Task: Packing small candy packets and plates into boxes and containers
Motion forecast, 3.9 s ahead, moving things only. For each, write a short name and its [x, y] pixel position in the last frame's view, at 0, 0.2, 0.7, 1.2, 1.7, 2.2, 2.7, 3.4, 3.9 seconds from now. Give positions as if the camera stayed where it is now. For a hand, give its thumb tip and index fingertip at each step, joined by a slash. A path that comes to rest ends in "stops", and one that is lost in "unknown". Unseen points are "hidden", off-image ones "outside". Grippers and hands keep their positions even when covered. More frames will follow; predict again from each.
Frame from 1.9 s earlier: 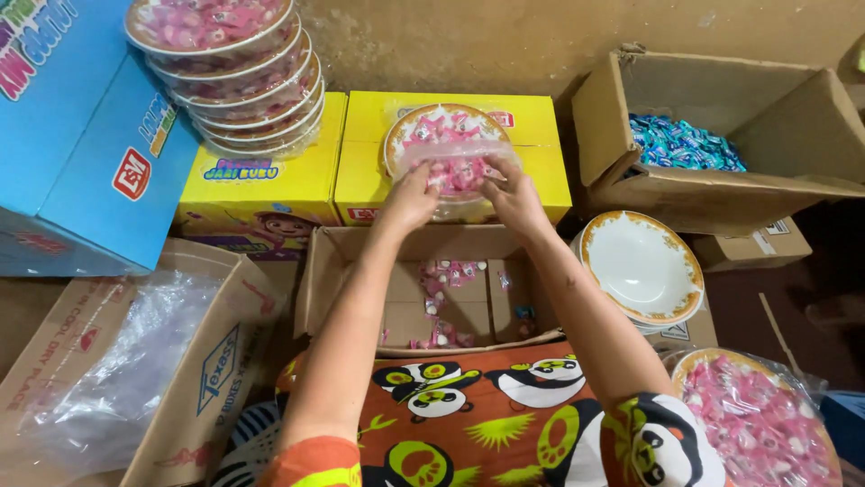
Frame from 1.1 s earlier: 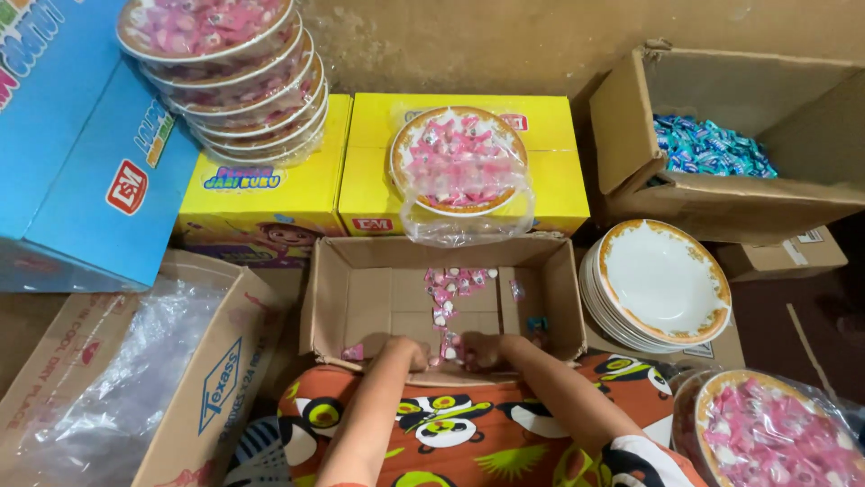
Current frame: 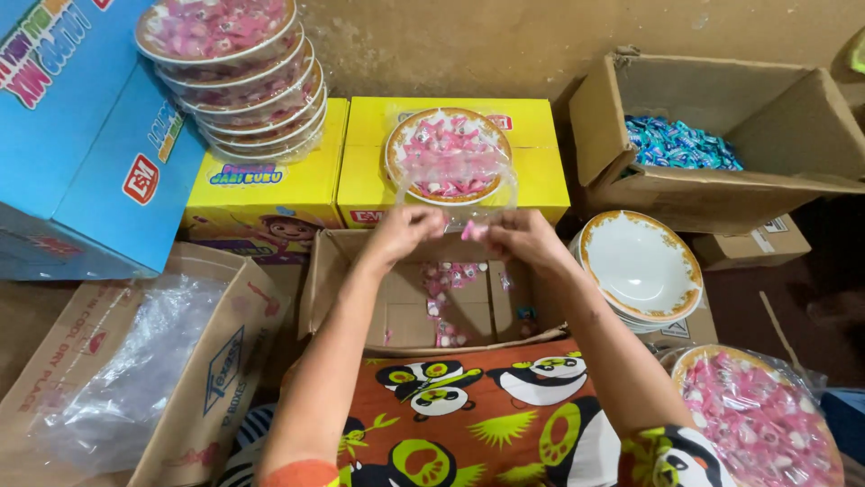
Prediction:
handful of pink candy packets: [473, 231] [474, 175] hidden hidden hidden hidden hidden hidden hidden
handful of pink candy packets: hidden hidden hidden [438, 308] [428, 302] [430, 305] [431, 184] hidden hidden
handful of pink candy packets: hidden hidden hidden [469, 278] [469, 289] [470, 306] [468, 181] hidden hidden
left hand: [438, 220]/[444, 212] [447, 172]/[439, 147] [405, 263]/[422, 256] [424, 316]/[434, 309] [440, 339]/[448, 329] [422, 311]/[438, 306] [428, 205]/[436, 190] [442, 364]/[445, 358] [438, 359]/[436, 352]
right hand: [490, 234]/[485, 229] [477, 185]/[476, 161] [448, 200]/[452, 192] [501, 295]/[495, 292] [480, 313]/[474, 301] [476, 296]/[465, 297] [477, 191]/[462, 174] [464, 366]/[461, 361] [469, 358]/[479, 354]

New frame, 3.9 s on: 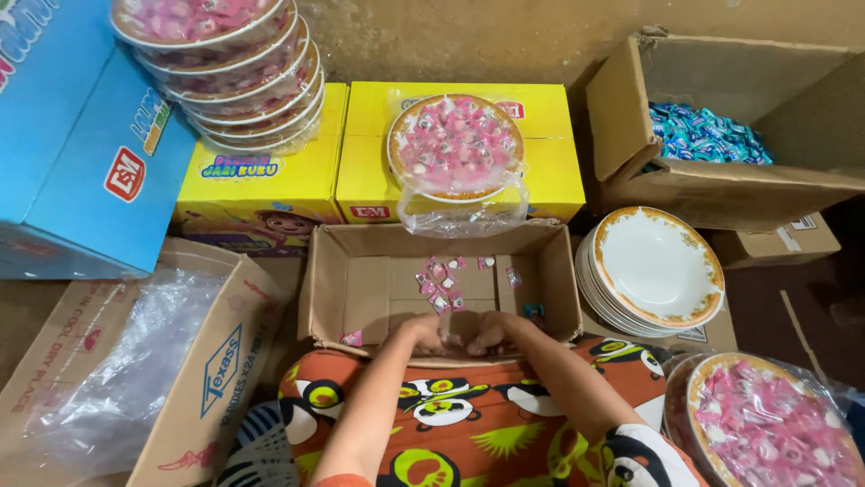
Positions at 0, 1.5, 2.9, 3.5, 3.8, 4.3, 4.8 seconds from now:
handful of pink candy packets: hidden hidden hidden [459, 304] [468, 306] [482, 311] [476, 163]
left hand: [443, 356]/[441, 348] [417, 285]/[428, 280] [442, 197]/[445, 174] [443, 315]/[451, 309] [442, 335]/[447, 329] [445, 338]/[447, 320] [458, 182]/[456, 157]
right hand: [475, 357]/[485, 352] [478, 282]/[481, 279] [476, 176]/[488, 149] [458, 306]/[455, 292] [470, 317]/[460, 310] [480, 302]/[474, 298] [474, 166]/[472, 137]

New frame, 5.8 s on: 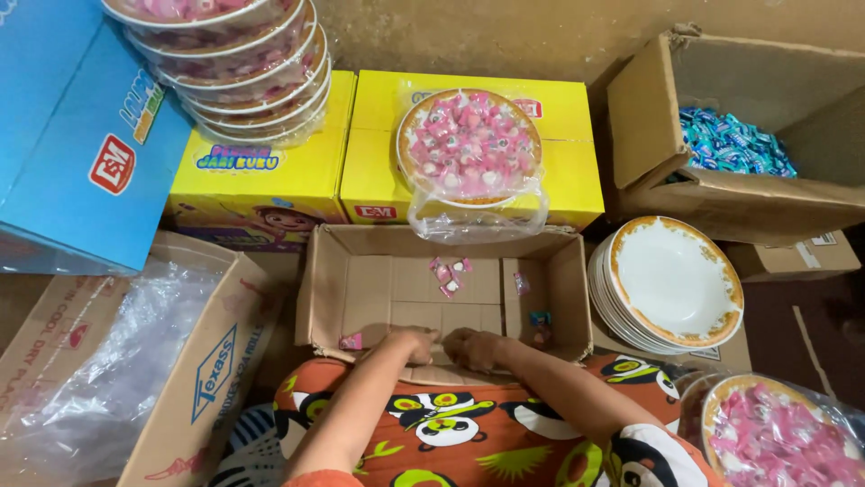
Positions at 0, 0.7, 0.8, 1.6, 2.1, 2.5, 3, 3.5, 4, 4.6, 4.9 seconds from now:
clear plastic bag: [473, 176] [473, 176] [473, 176] [473, 176] [473, 176] [473, 176] [473, 176] [473, 176] [473, 176] [487, 142] [483, 143]
handful of pink candy packets: [467, 303] [488, 208] [507, 183] hidden hidden hidden hidden hidden hidden hidden hidden
handful of pink candy packets: [442, 272] [442, 272] [442, 272] [441, 292] [430, 296] [469, 159] hidden hidden hidden hidden hidden
handful of pink candy packets: [462, 265] [462, 265] [462, 265] [481, 283] [496, 297] [503, 157] hidden hidden hidden hidden hidden
left hand: [434, 358]/[439, 332] [426, 304]/[432, 298] [433, 308]/[437, 301] [443, 291]/[441, 281] [425, 302]/[434, 305] [466, 171]/[466, 149] [377, 341]/[377, 323] [397, 343]/[393, 336] [478, 186]/[490, 173] [436, 186]/[415, 154] [441, 191]/[434, 163]
right hand: [450, 363]/[449, 355] [496, 193]/[488, 191] [511, 178]/[512, 164] [468, 297]/[460, 283] [497, 295]/[488, 294] [502, 166]/[506, 145] [466, 316]/[448, 308] [473, 336]/[472, 333] [498, 193]/[487, 171] [457, 178]/[456, 150] [453, 186]/[458, 175]

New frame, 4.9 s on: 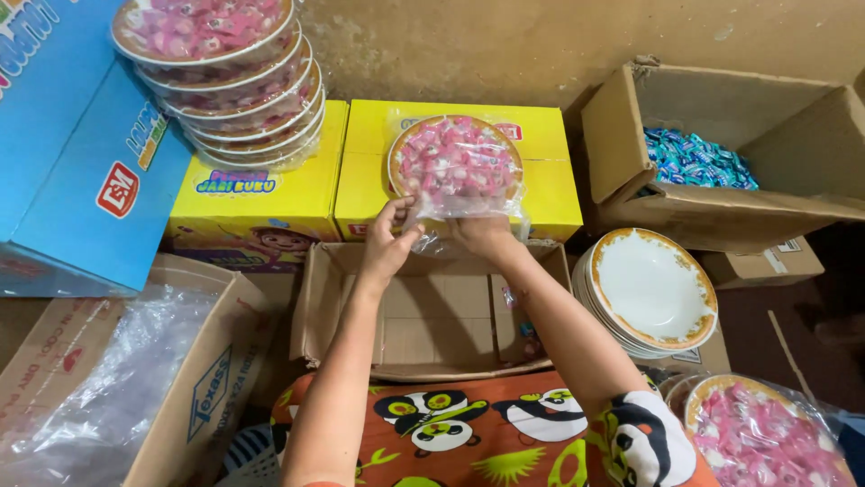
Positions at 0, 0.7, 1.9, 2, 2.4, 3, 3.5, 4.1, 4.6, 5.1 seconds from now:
gold-rimmed plate of pink candies: [456, 164] [456, 164] [456, 172] [458, 171] [458, 170] [458, 170] [458, 170] [458, 170] [457, 171] [449, 201]
clear plastic bag: [459, 187] [466, 192] [462, 193] [463, 188] [468, 206] [469, 219] [471, 224] [466, 222] [464, 189] [456, 206]
left hand: [424, 227]/[417, 200] [424, 222]/[414, 198] [413, 209]/[413, 197] [410, 200]/[411, 189] [396, 259]/[396, 252] [388, 286]/[388, 282] [390, 288]/[389, 285] [396, 311]/[403, 299] [441, 207]/[413, 213] [436, 238]/[398, 233]
right hand: [436, 222]/[441, 211] [522, 215]/[515, 184] [501, 207]/[499, 202] [497, 196]/[484, 197] [541, 250]/[536, 239] [546, 287]/[544, 279] [547, 287]/[543, 278] [525, 310]/[525, 283] [505, 213]/[496, 218] [514, 211]/[503, 224]

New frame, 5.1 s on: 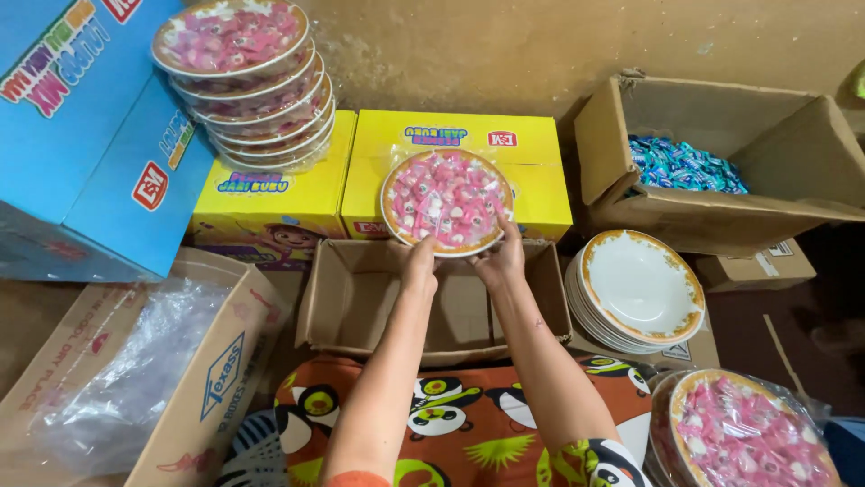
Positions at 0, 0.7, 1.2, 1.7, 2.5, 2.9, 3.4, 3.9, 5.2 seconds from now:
gold-rimmed plate of pink candies: [446, 202] [441, 246] [422, 264] [361, 258] [250, 2] [255, 25] [258, 27] [243, 21] [219, 19]
clear plastic bag: [447, 202] [441, 237] [424, 253] [367, 256] [258, 4] [260, 25] [262, 28] [246, 22] [219, 21]
left hand: [434, 237]/[399, 233] [361, 237]/[393, 227] [356, 267]/[324, 221] [286, 258]/[298, 253] outside [152, 1]/[174, 5] [177, 46]/[157, 32] [185, 61]/[146, 36] [334, 301]/[315, 272]
right hand: [504, 210]/[496, 223] [499, 257]/[489, 244] [488, 267]/[489, 200] [414, 242]/[409, 202] outside outside [324, 22]/[314, 9] [346, 22]/[348, 5] [553, 313]/[561, 265]

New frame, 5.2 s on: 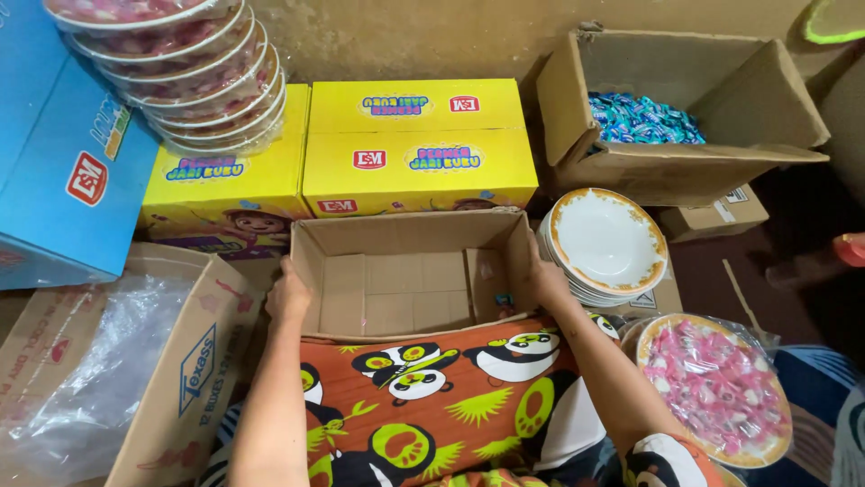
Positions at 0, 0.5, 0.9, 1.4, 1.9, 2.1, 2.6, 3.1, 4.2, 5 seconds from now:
shallow open cardboard box: [412, 277] [410, 274] [397, 264] stops
cardboard box of blue candies: [672, 119] [672, 119] [672, 119] [647, 134] [644, 141] [646, 148] [618, 159] [620, 156] [670, 97] [451, 65]
left hand: [306, 288]/[284, 259] [302, 282]/[286, 258] [419, 172]/[411, 149] [586, 102]/[554, 77] [552, 107]/[534, 74] [547, 109]/[534, 73] [570, 84]/[530, 74] [536, 109]/[521, 89] [524, 74]/[522, 41] [312, 64]/[289, 7]
right hand: [525, 280]/[531, 233] [529, 278]/[529, 233] [586, 196]/[586, 185] [675, 131]/[678, 124] [693, 140]/[714, 112] [733, 126]/[767, 88] [775, 129]/[779, 131] [757, 145]/[780, 140] outside [602, 54]/[612, 67]

